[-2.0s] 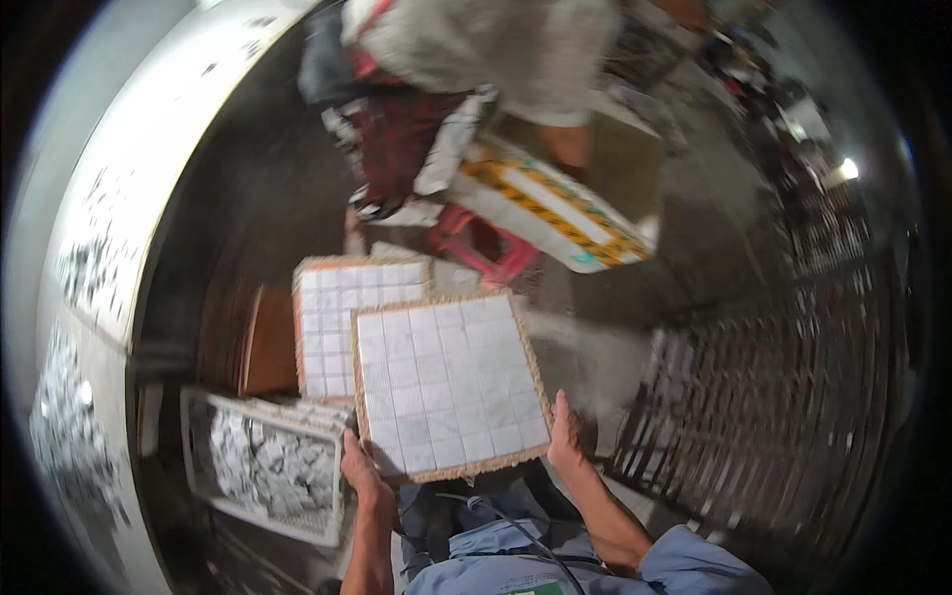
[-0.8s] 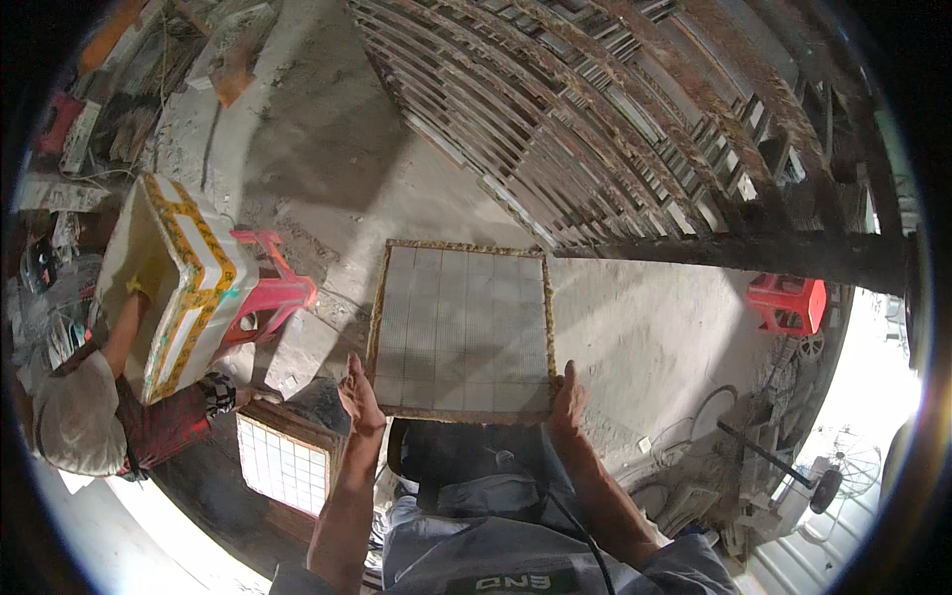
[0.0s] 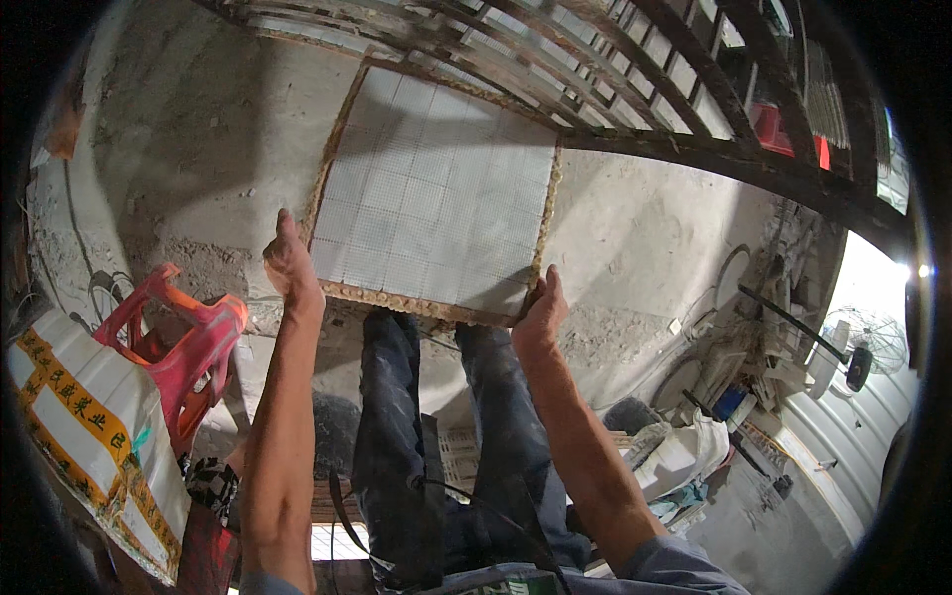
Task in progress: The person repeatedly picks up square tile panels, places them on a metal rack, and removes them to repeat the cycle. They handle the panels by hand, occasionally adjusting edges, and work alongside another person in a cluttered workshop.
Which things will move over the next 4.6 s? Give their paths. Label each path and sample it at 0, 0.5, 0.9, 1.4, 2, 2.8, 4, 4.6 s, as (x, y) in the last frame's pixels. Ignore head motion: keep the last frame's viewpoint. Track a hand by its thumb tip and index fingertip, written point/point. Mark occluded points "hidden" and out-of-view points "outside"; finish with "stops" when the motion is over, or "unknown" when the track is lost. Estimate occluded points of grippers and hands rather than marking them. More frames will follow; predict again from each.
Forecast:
square wood-framed white tile panel: (434, 190) (451, 152) (450, 132) (452, 120) (468, 94) (486, 87) (457, 92) hidden
left hand: (282, 213)/(294, 226) (315, 150)/(324, 172) (310, 102)/(325, 113) (311, 101)/(330, 107) (381, 35)/(394, 44) (377, 67)/(397, 61) (378, 154)/(387, 159) (429, 504)/(431, 491)
right hand: (557, 271)/(534, 274) (560, 236)/(540, 234) (544, 210)/(527, 215) (553, 192)/(536, 207) (588, 149)/(572, 148) (572, 143)/(565, 136) (569, 219)/(557, 220) (562, 232)/(554, 209)

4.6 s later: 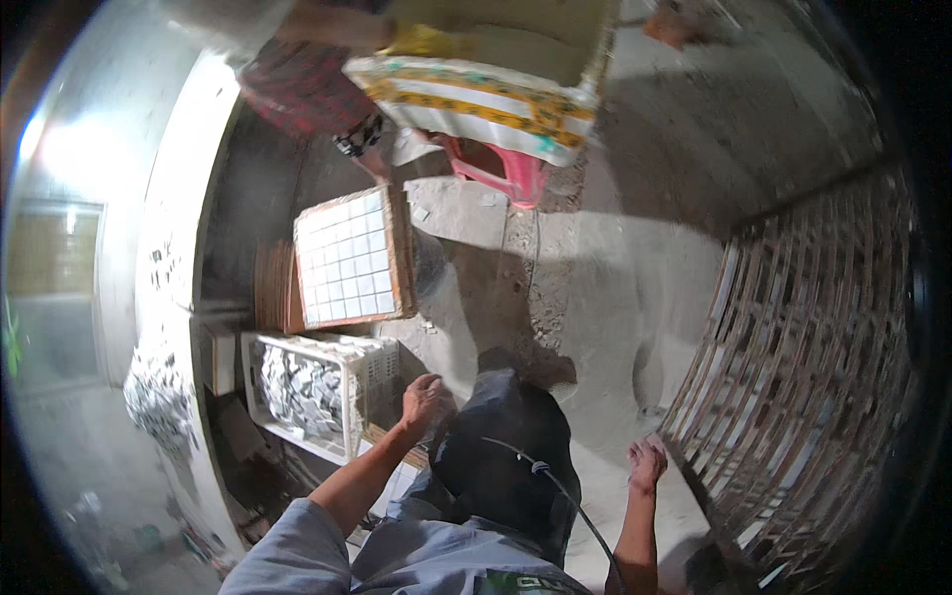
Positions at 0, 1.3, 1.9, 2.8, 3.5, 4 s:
left hand: (440, 380)/(445, 380) (328, 372)/(336, 367) (365, 430)/(368, 422) (363, 388)/(374, 391) (407, 340)/(416, 346) (384, 377)/(396, 382)
right hand: (648, 442)/(651, 437) (574, 499)/(582, 491) (663, 459)/(659, 456) (651, 460)/(638, 452) (588, 480)/(584, 482) (635, 468)/(629, 480)

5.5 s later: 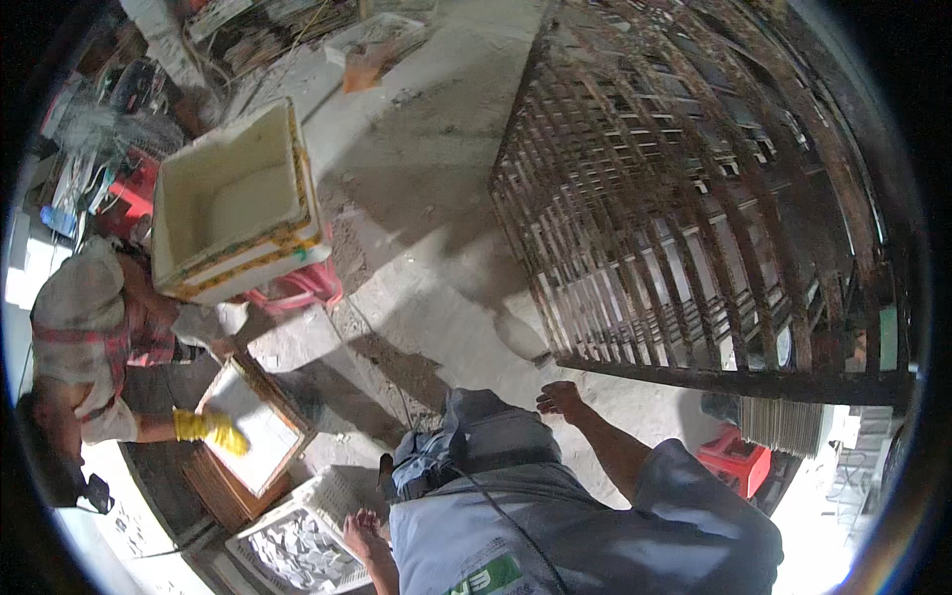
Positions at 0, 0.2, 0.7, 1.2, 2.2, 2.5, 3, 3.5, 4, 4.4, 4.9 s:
left hand: (349, 517)/(351, 510) (353, 518)/(354, 513) (360, 519)/(360, 514) (370, 524)/(372, 519) (380, 527)/(381, 522) (384, 530)/(386, 525) (388, 539)/(390, 534) (374, 540)/(374, 535) (317, 530)/(321, 523) (287, 521)/(292, 516) (260, 490)/(263, 484)
right hand: (544, 387)/(542, 389) (546, 385)/(542, 387) (540, 375)/(540, 377) (536, 367)/(537, 369) (536, 364)/(536, 364) (535, 362)/(536, 361) (528, 359)/(525, 361) (496, 357)/(497, 352) (289, 461)/(288, 449) (262, 500)/(251, 499) (262, 491)/(259, 494)

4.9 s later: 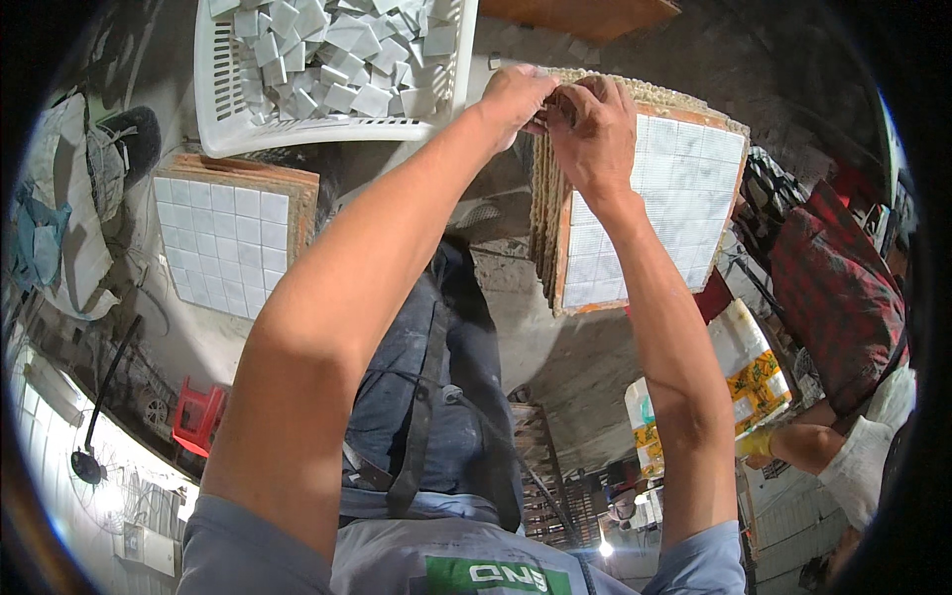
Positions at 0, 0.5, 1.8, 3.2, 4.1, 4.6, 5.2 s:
square wood-framed white tile panel: (652, 205) (644, 209) (628, 230) (609, 264) (522, 442) (516, 423) (525, 396)
left hand: (563, 81)/(559, 86) (564, 111)/(566, 100) (571, 119)/(554, 96) (518, 166)/(515, 180) (534, 387)/(503, 393) (578, 407)/(569, 387) (583, 388)/(585, 367)
right hand: (566, 110)/(567, 94) (568, 104)/(571, 89) (492, 217)/(493, 212) (607, 349)/(576, 336) (455, 465)/(435, 461) (440, 424)/(435, 410) (464, 389)/(468, 377)

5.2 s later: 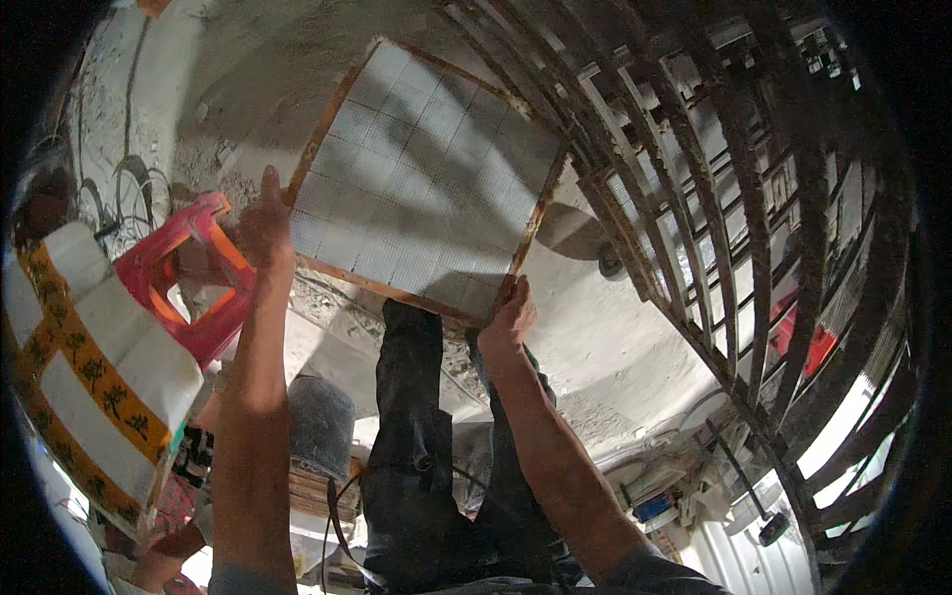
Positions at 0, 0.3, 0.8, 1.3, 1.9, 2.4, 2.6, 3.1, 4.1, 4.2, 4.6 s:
square wood-framed white tile panel: (424, 181) (442, 150) (478, 111) (492, 76) (506, 64) (513, 68) (504, 62) hidden hidden hidden hidden
left hand: (273, 171)/(277, 209) (291, 130)/(293, 157) (372, 51)/(368, 42) outside (419, 21)/(431, 26) (441, 2)/(456, 12) (403, 66)/(417, 81) (368, 437)/(378, 422) (403, 583)/(403, 572) (406, 586)/(406, 578) (408, 591)/(407, 581)
right hand: (529, 280)/(508, 281) (534, 257)/(510, 254) (549, 214)/(541, 206) (567, 164)/(559, 161) (571, 168)/(549, 156) (584, 159)/(571, 147) (551, 234)/(536, 225) (558, 312)/(542, 317) (514, 472)/(520, 462) (511, 468)/(518, 460) (403, 452)/(411, 445)

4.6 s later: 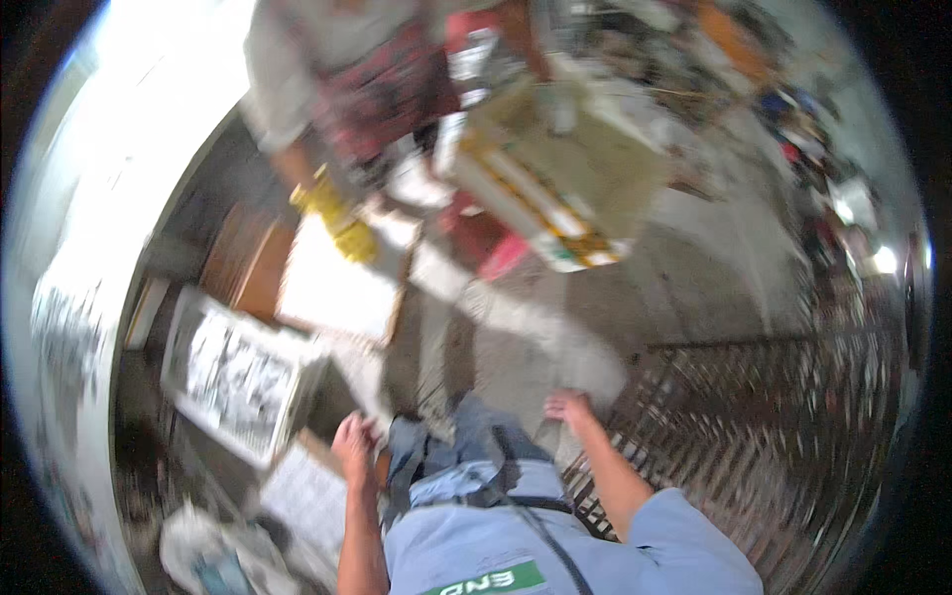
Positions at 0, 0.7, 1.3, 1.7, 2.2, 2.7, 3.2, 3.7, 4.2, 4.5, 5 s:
square wood-framed white tile panel: (348, 272) (348, 272) (348, 272) (348, 272) (351, 271) (363, 271) (375, 279) (396, 276) (400, 280) (419, 316) (498, 396)
left hand: (357, 417)/(364, 413) (332, 419)/(340, 415) (281, 331)/(286, 333) (286, 304)/(292, 306) (292, 307)/(296, 308) (289, 306)/(294, 308) (283, 309)/(293, 316) (327, 320)/(336, 337) (333, 329)/(356, 339) (343, 367)/(364, 372) (410, 371)/(413, 397)
right hand: (560, 393)/(553, 395) (425, 359)/(427, 347) (288, 316)/(275, 303) (292, 313)/(289, 307) (290, 313)/(285, 308) (318, 339)/(311, 336) (338, 352)/(333, 343) (461, 287)/(458, 300) (478, 260)/(471, 280) (514, 300)/(504, 320) (560, 473)/(545, 475)

